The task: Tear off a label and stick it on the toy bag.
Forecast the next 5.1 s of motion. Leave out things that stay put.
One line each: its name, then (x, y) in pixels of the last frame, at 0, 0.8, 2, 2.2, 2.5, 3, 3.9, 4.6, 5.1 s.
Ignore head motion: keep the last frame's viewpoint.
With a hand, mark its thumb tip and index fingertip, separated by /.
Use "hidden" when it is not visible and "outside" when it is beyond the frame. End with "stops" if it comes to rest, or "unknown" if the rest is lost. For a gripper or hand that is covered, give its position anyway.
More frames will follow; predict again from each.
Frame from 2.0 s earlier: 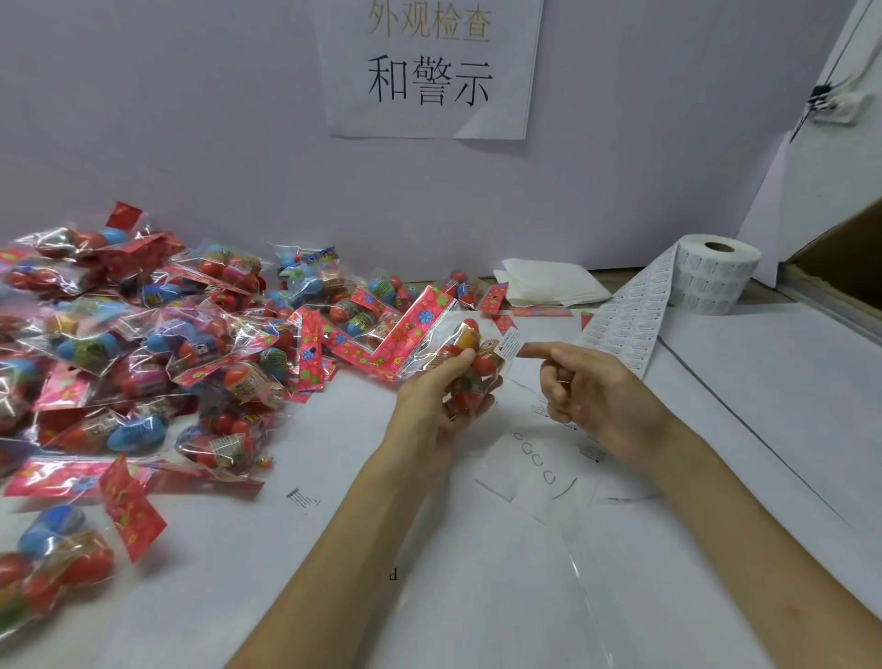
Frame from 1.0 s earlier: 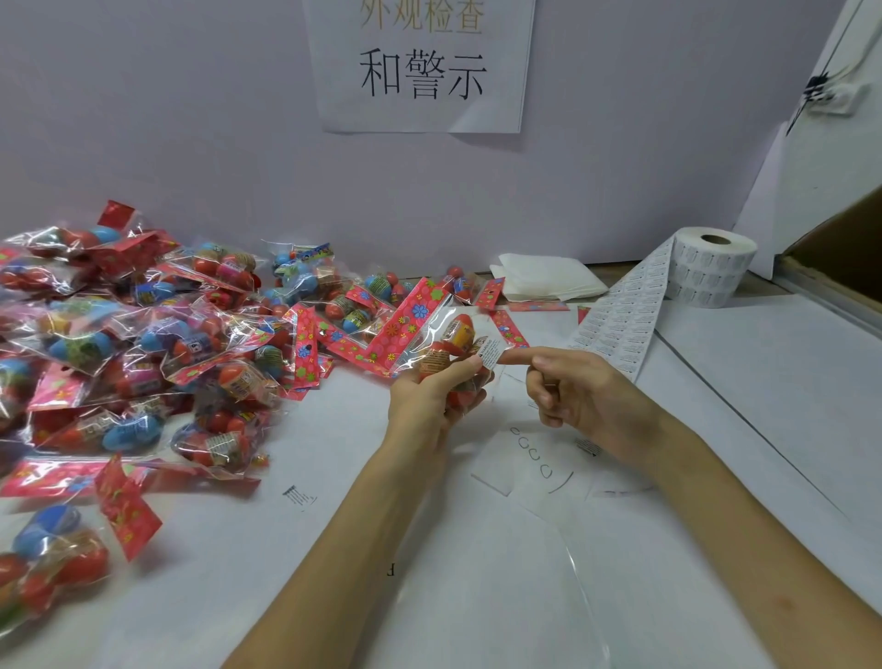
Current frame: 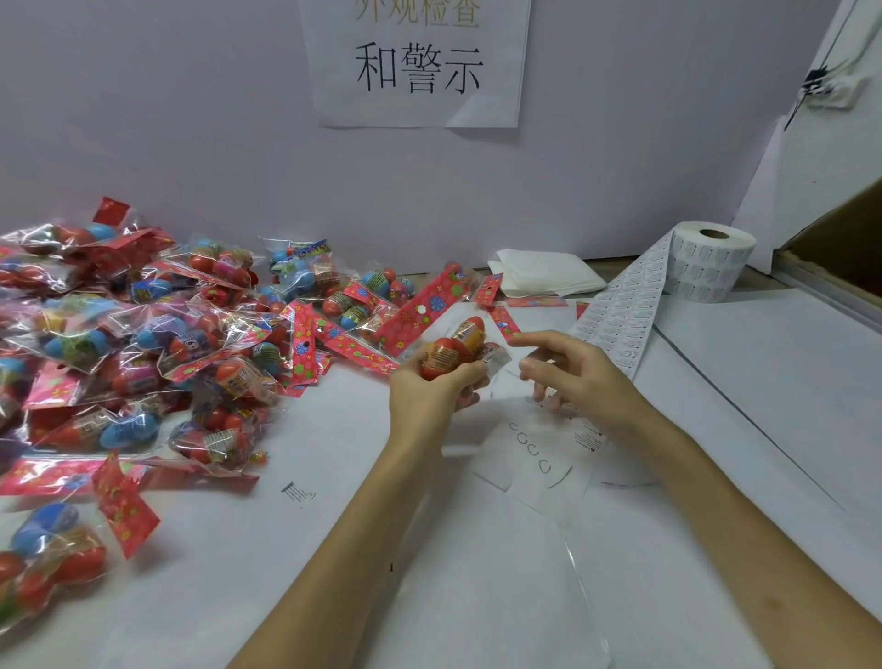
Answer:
toy bag with red and yellow eggs: (445, 338) (473, 347) (478, 351) (478, 351) (479, 352) (481, 351) (476, 349) (479, 350) (470, 348)
small white label: (495, 359) (513, 374) (526, 374) (523, 377) (525, 375) (526, 374) (517, 371) (517, 377) (511, 372)
left hand: (483, 361)/(463, 348) (514, 375)/(492, 353) (509, 377)/(501, 364) (511, 379)/(500, 365) (507, 379)/(505, 367) (508, 379)/(506, 365) (497, 371)/(497, 363) (500, 376)/(499, 371) (495, 367)/(492, 360)
right hand: (517, 362)/(507, 341) (513, 368)/(511, 359) (522, 357)/(530, 372) (519, 352)/(522, 369) (527, 355)/(529, 375) (529, 349)/(529, 373) (504, 401)/(506, 368) (503, 383)/(508, 373) (514, 388)/(504, 365)

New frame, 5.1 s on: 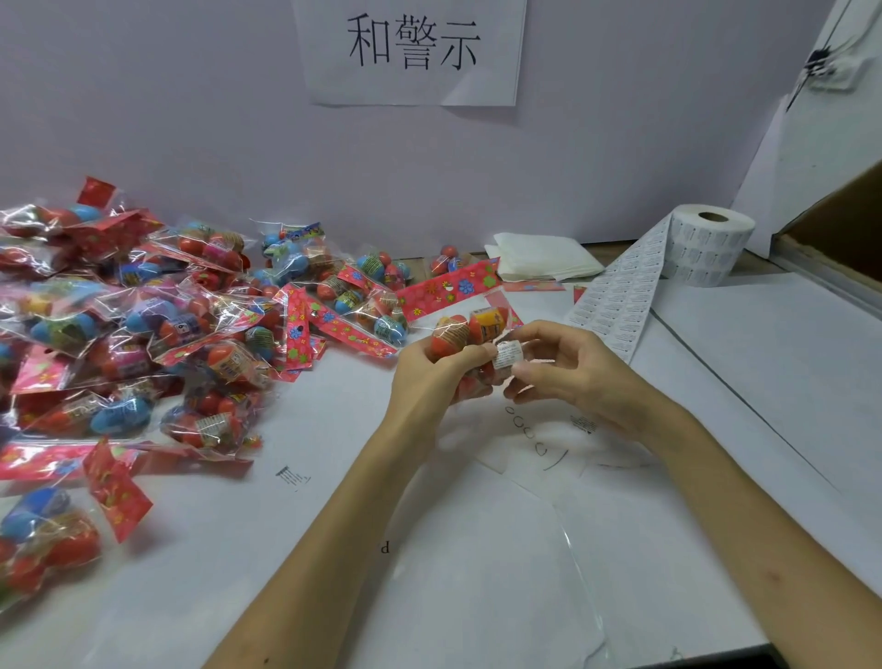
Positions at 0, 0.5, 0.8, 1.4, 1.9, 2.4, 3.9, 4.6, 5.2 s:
toy bag with red and yellow eggs: (466, 331) (460, 332) (455, 331) (468, 331) (471, 329) (474, 329) (506, 369) (496, 361) (489, 356)
small white label: (507, 355) (504, 343) (499, 348) (505, 350) (512, 352) hidden (537, 406) (530, 386) (524, 368)
left hand: (492, 350)/(488, 343) (508, 346)/(497, 340) (509, 353)/(492, 333) (511, 355)/(505, 340) (516, 358)/(504, 337) (518, 364)/(509, 344) (502, 345)/(515, 356) (488, 336)/(500, 349) (476, 327)/(505, 345)
right hand: (511, 371)/(500, 348) (513, 346)/(518, 337) (507, 348)/(514, 340) (507, 348)/(521, 345) (523, 346)/(532, 348) (509, 347)/(505, 339) (520, 347)/(515, 348) (509, 392)/(493, 338) (527, 359)/(486, 339)

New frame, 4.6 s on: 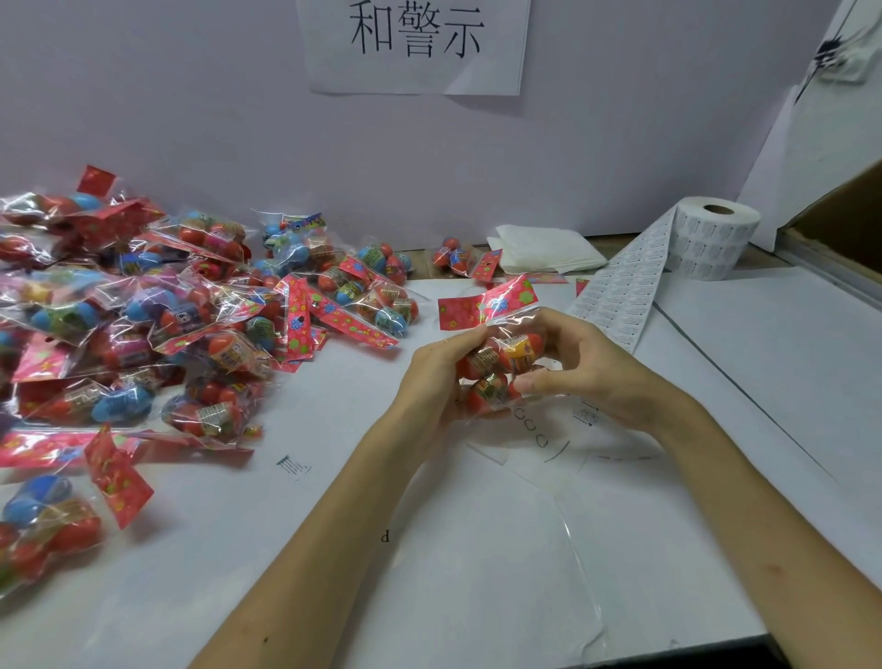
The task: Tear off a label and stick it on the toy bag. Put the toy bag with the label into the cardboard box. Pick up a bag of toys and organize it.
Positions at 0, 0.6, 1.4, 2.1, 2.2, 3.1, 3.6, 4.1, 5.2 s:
toy bag with red and yellow eggs: (498, 352) (490, 347) (531, 310) (549, 354) (571, 337) hidden hidden hidden hidden
toy bag with multicolored eggs: (368, 305) (368, 305) (368, 305) (368, 305) (368, 305) (368, 305) (368, 313) (451, 298) (439, 298)
small white label: (531, 377) (525, 359) hidden hidden hidden hidden hidden hidden hidden
left hand: (489, 327)/(501, 341) (478, 318)/(507, 336) (476, 315)/(526, 356) (505, 319)/(505, 319) (479, 311)/(484, 309) (457, 345)/(477, 347) (448, 355)/(450, 338) (440, 305)/(480, 327) (434, 317)/(450, 305)
right hand: (510, 383)/(494, 329) (528, 350)/(487, 329) (560, 325)/(566, 310) (547, 337)/(543, 331) (572, 329)/(569, 323) (588, 315)/(570, 313) (405, 292)/(428, 294) (469, 302)/(476, 292) (497, 307)/(493, 281)

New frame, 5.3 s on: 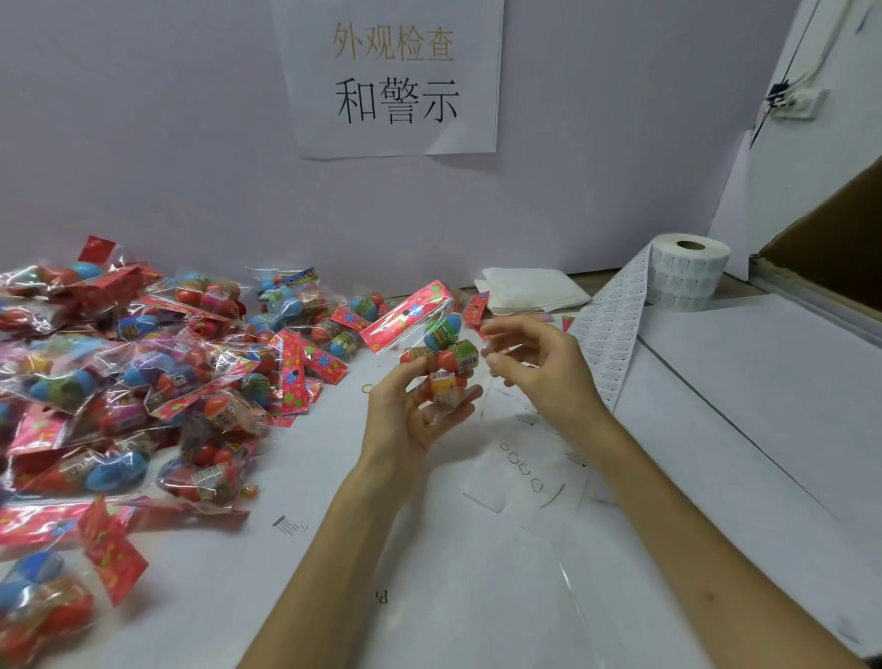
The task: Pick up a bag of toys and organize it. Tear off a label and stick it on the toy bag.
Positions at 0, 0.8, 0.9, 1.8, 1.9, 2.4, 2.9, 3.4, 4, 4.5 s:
toy bag with multicolored eggs: (431, 348) (457, 353) (458, 353) (397, 385) (390, 394) stops
label roll with trailing strip: (606, 339) (606, 339) (606, 339) (600, 339) (602, 335) (598, 345) (589, 348) (593, 353) (598, 351) (598, 346)
left hand: (434, 360)/(446, 351) (461, 362)/(474, 354) (460, 362)/(474, 353) (405, 361)/(386, 340) (446, 365)/(437, 352) (504, 398)/(473, 371) (481, 381)/(480, 381) (499, 429)/(489, 390) (505, 436)/(505, 385) (504, 437)/(508, 387)
right hand: (486, 356)/(481, 331) (505, 347)/(497, 355) (504, 348)/(496, 357) (533, 423)/(521, 377) (536, 404)/(523, 371) (520, 397)/(509, 396) (499, 396)/(494, 400) (516, 450)/(499, 405) (497, 420)/(502, 406) (508, 408)/(502, 409)

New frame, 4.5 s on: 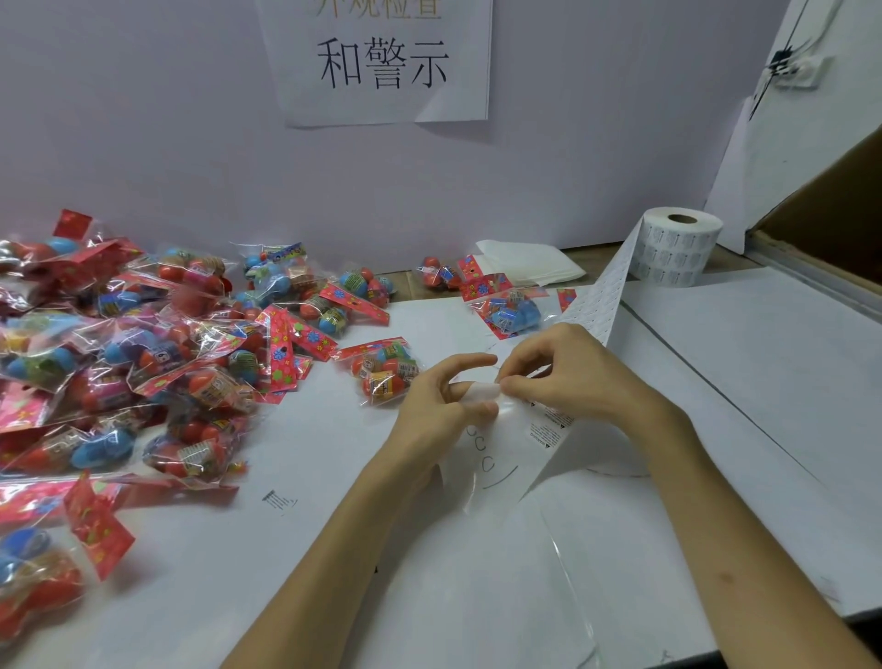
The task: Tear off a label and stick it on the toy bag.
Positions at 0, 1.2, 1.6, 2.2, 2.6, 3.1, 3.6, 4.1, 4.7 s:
toy bag with multicolored eggs: (380, 370) (380, 370) (380, 370) (380, 370) (386, 368) (427, 354) (479, 362) (477, 382) (461, 367)
small white label: (507, 390) (528, 321) (489, 332) (488, 326) (530, 278) (500, 307) (498, 297) (488, 308) (494, 297)
label roll with trailing strip: (590, 317) (564, 371) (603, 331) stops
left hand: (495, 410)/(499, 361) (489, 420)/(490, 344) (479, 341)/(496, 331) (464, 332)/(483, 323) (371, 340)/(359, 318) (416, 362)/(376, 321) (469, 375)/(464, 352) (497, 380)/(488, 381) (475, 372)/(473, 363)
right hand: (499, 381)/(492, 382) (538, 318)/(533, 323) (490, 336)/(485, 323) (496, 324)/(492, 319) (543, 291)/(539, 285) (495, 328)/(503, 307) (481, 339)/(499, 301) (477, 362)/(492, 309) (472, 354)/(497, 303)

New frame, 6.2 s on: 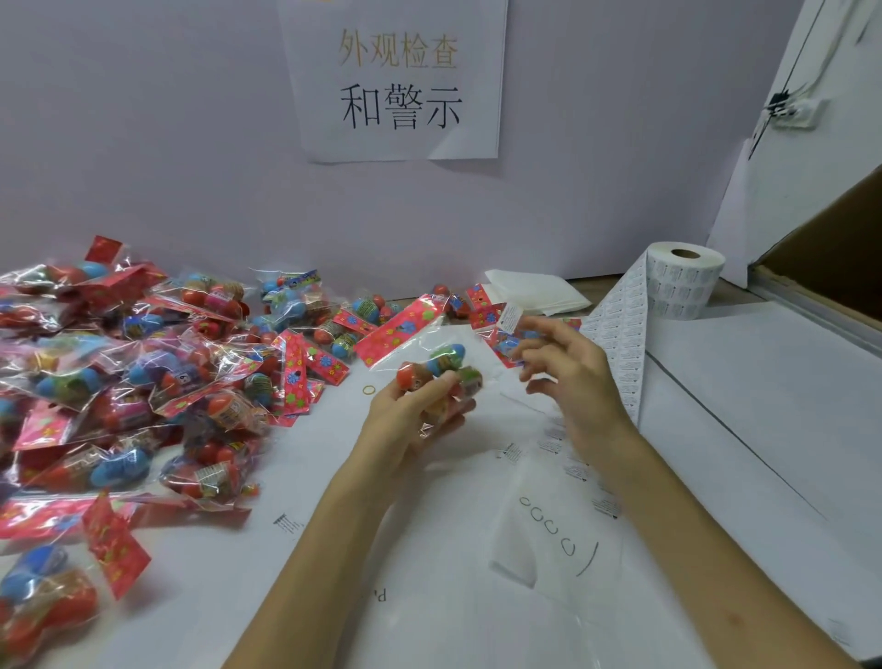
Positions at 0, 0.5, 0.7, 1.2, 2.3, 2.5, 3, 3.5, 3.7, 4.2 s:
toy bag with multicolored eggs: (427, 364) (395, 358) (395, 359) (391, 356) (436, 355) (440, 354) (437, 355) (441, 364) (443, 367) (450, 364)
small white label: (510, 319) (445, 358) (443, 358) (440, 358) (485, 377) (477, 381) (479, 384) (482, 387) stops
left hand: (458, 378)/(455, 366) (425, 354)/(427, 351) (431, 358)/(430, 349) (432, 363)/(424, 350) (471, 383)/(465, 360) (474, 383)/(467, 359) (471, 383)/(459, 361) (467, 386)/(465, 369) (467, 393)/(462, 376) (473, 391)/(469, 370)
right hand: (521, 352)/(515, 323) (487, 396)/(448, 367) (483, 398)/(444, 368) (479, 398)/(441, 368) (471, 367)/(474, 359) (479, 365)/(470, 367) (479, 361)/(466, 365) (485, 373)/(470, 371) (468, 407)/(469, 375) (484, 372)/(477, 387)

